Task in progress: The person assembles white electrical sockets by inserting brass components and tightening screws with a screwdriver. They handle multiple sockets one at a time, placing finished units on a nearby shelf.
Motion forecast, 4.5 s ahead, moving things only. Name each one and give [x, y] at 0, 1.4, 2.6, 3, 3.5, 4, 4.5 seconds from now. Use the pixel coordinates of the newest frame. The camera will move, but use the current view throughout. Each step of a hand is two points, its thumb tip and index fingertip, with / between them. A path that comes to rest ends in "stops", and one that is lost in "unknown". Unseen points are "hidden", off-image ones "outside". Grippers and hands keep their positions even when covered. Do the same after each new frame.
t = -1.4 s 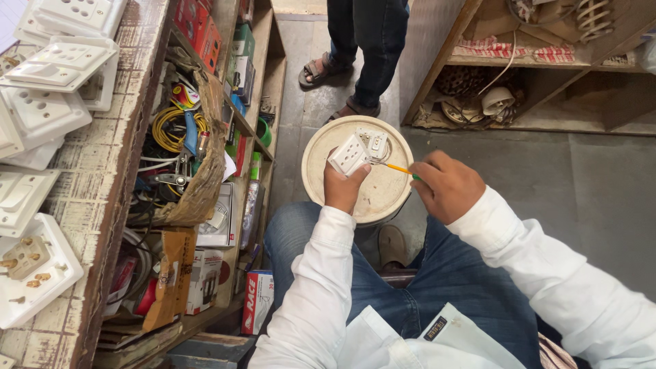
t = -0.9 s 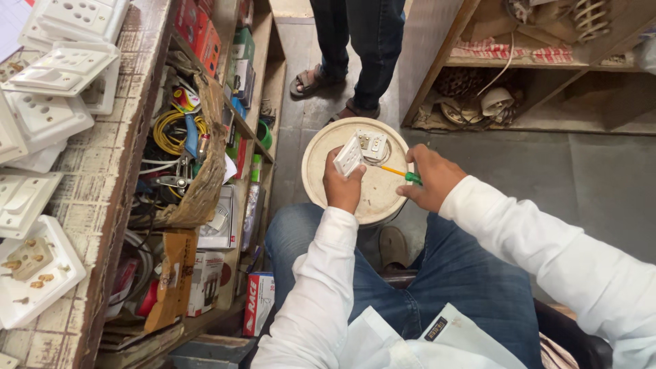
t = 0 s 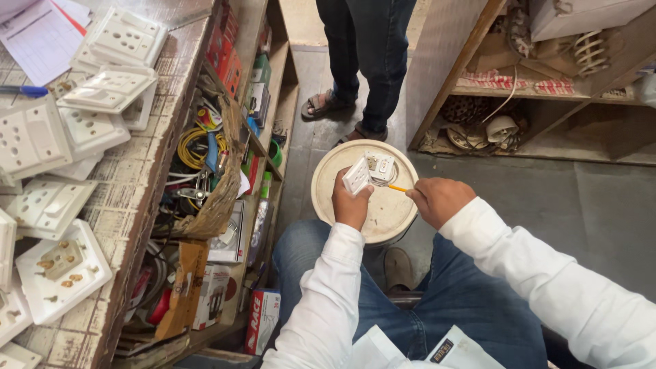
green and yellow screwdriver: [402, 190] [403, 192] [401, 202] [406, 201] [405, 204] [409, 196] [405, 196]
white socket plate: [357, 176] [354, 179] [357, 180] [360, 180] [355, 177] [371, 178] [371, 178]
right hand: [410, 195]/[419, 189] [411, 203]/[418, 196] [409, 204]/[408, 199] [414, 215]/[417, 209] [408, 210]/[409, 201] [418, 206]/[418, 194] [414, 205]/[413, 192]

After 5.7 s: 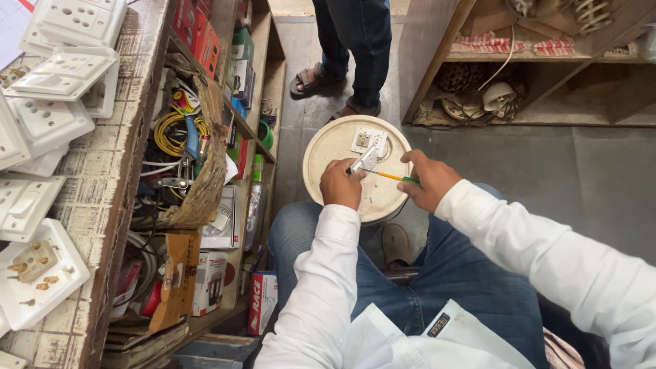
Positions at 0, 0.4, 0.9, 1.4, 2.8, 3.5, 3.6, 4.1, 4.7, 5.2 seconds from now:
green and yellow screwdriver: [397, 178] [390, 178] [395, 182] [397, 173] [397, 185] [421, 168] [430, 164] [427, 167] [401, 155] [399, 167]
white socket plate: [363, 161] [364, 160] [363, 161] [361, 158] [363, 161] outside stops
white socket plate: [369, 141] [369, 141] [369, 141] [369, 141] [369, 141] [369, 141] [369, 141] [378, 146] [354, 171] [350, 171]
left hand: [362, 175]/[355, 163] [361, 174]/[358, 165] [361, 173]/[358, 166] [361, 172]/[356, 163] [360, 170]/[354, 161] [139, 133]/[66, 124] [290, 132]/[273, 114] [388, 154]/[372, 135] [351, 172]/[346, 154] [358, 171]/[353, 153]
right hand: [400, 182]/[403, 167] [394, 180]/[396, 180] [396, 185]/[402, 176] [402, 182]/[409, 172] [405, 180]/[395, 190] [424, 170]/[415, 171] [436, 167]/[424, 169] [435, 172]/[421, 170] [414, 167]/[415, 151] [413, 177]/[410, 160]

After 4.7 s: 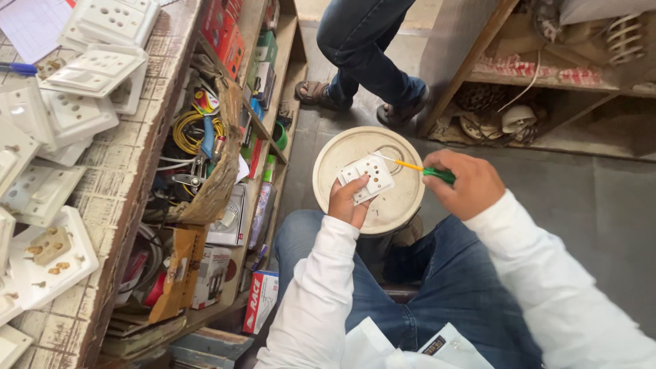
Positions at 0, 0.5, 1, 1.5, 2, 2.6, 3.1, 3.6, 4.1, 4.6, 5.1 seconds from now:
green and yellow screwdriver: [416, 168] [412, 180] [413, 184] [415, 186] [416, 190] [417, 192] [416, 187] [410, 190] [409, 187] [405, 185] [408, 181]
left hand: [364, 179]/[362, 160] [372, 179]/[368, 161] [374, 179]/[370, 163] [377, 182]/[371, 168] [381, 186]/[378, 172] [378, 179]/[373, 165] stops
right hand: [428, 181]/[430, 166] [425, 191]/[424, 174] [429, 198]/[425, 182] [424, 202]/[431, 191] [424, 203]/[429, 199] [425, 201]/[426, 189] [422, 197]/[423, 186] [416, 195]/[419, 181] [413, 198]/[424, 186] [413, 193]/[423, 191] [413, 191]/[422, 182]

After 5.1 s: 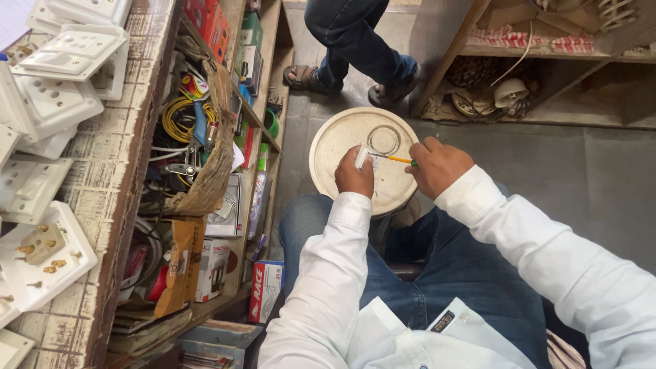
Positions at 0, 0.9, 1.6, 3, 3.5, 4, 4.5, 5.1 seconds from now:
right hand: [408, 169]/[416, 159] [406, 176]/[411, 158] [405, 169]/[405, 171] [411, 168]/[409, 148] [404, 169]/[409, 159] [405, 169]/[409, 164] [404, 165]/[413, 151] [402, 161]/[416, 157]

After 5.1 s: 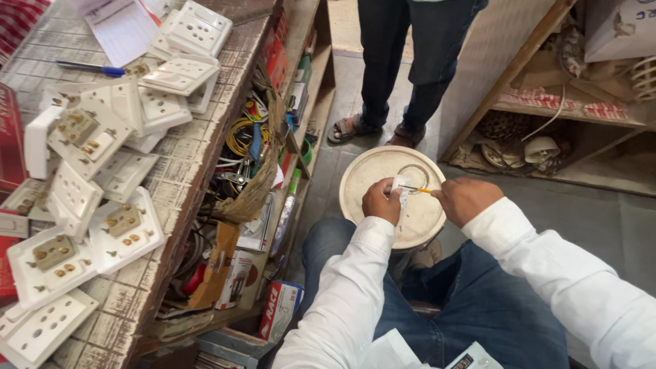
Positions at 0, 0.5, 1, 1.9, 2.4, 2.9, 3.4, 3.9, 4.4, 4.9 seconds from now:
green and yellow screwdriver: [426, 191] [431, 194] [430, 192] [434, 191] [464, 194] [451, 201] [449, 196] [436, 200] [430, 201] [422, 208]
white socket plate: [399, 188] [402, 190] [401, 191] [402, 194] [437, 196] [428, 198] [423, 194] [401, 177] stops
left hand: [398, 192]/[395, 184] [398, 192]/[394, 181] [398, 191]/[394, 182] [395, 191]/[388, 184] [414, 200]/[412, 190] [409, 193]/[414, 188] [411, 190]/[414, 183] [400, 187]/[393, 176] [397, 187]/[394, 177] [394, 190]/[393, 181]
right hand: [435, 196]/[449, 194] [434, 198]/[445, 185] [437, 202]/[443, 189] [438, 194]/[434, 199] [449, 194]/[448, 196] [436, 204]/[439, 196] [435, 201]/[440, 194] [443, 207]/[443, 198] [434, 212]/[442, 197] [426, 214]/[429, 209]

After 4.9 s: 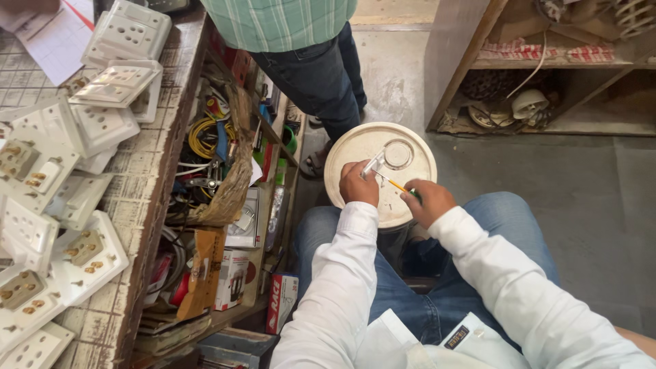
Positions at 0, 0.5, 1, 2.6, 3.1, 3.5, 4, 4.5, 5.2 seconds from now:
green and yellow screwdriver: [401, 188] [398, 194] [430, 176] [366, 157] [379, 181] [380, 180] [377, 174] [369, 178] [369, 178]
white socket plate: [373, 164] [378, 172] [381, 176] hidden [354, 202] stops
orange cardboard box with dividers: [200, 274] [200, 274] [200, 274] [200, 274] [200, 274] [200, 274] [200, 274] [218, 262] [216, 263]
left hand: [371, 173]/[369, 164] [374, 179]/[367, 170] [368, 167]/[366, 161] [435, 250]/[432, 233] unknown
right hand: [405, 194]/[408, 188] [410, 192]/[403, 199] [421, 183]/[425, 183] [375, 172]/[379, 169] [381, 183]/[384, 182] [383, 183]/[386, 181] [378, 176]/[381, 166] [224, 273]/[201, 265] [241, 247]/[221, 243]

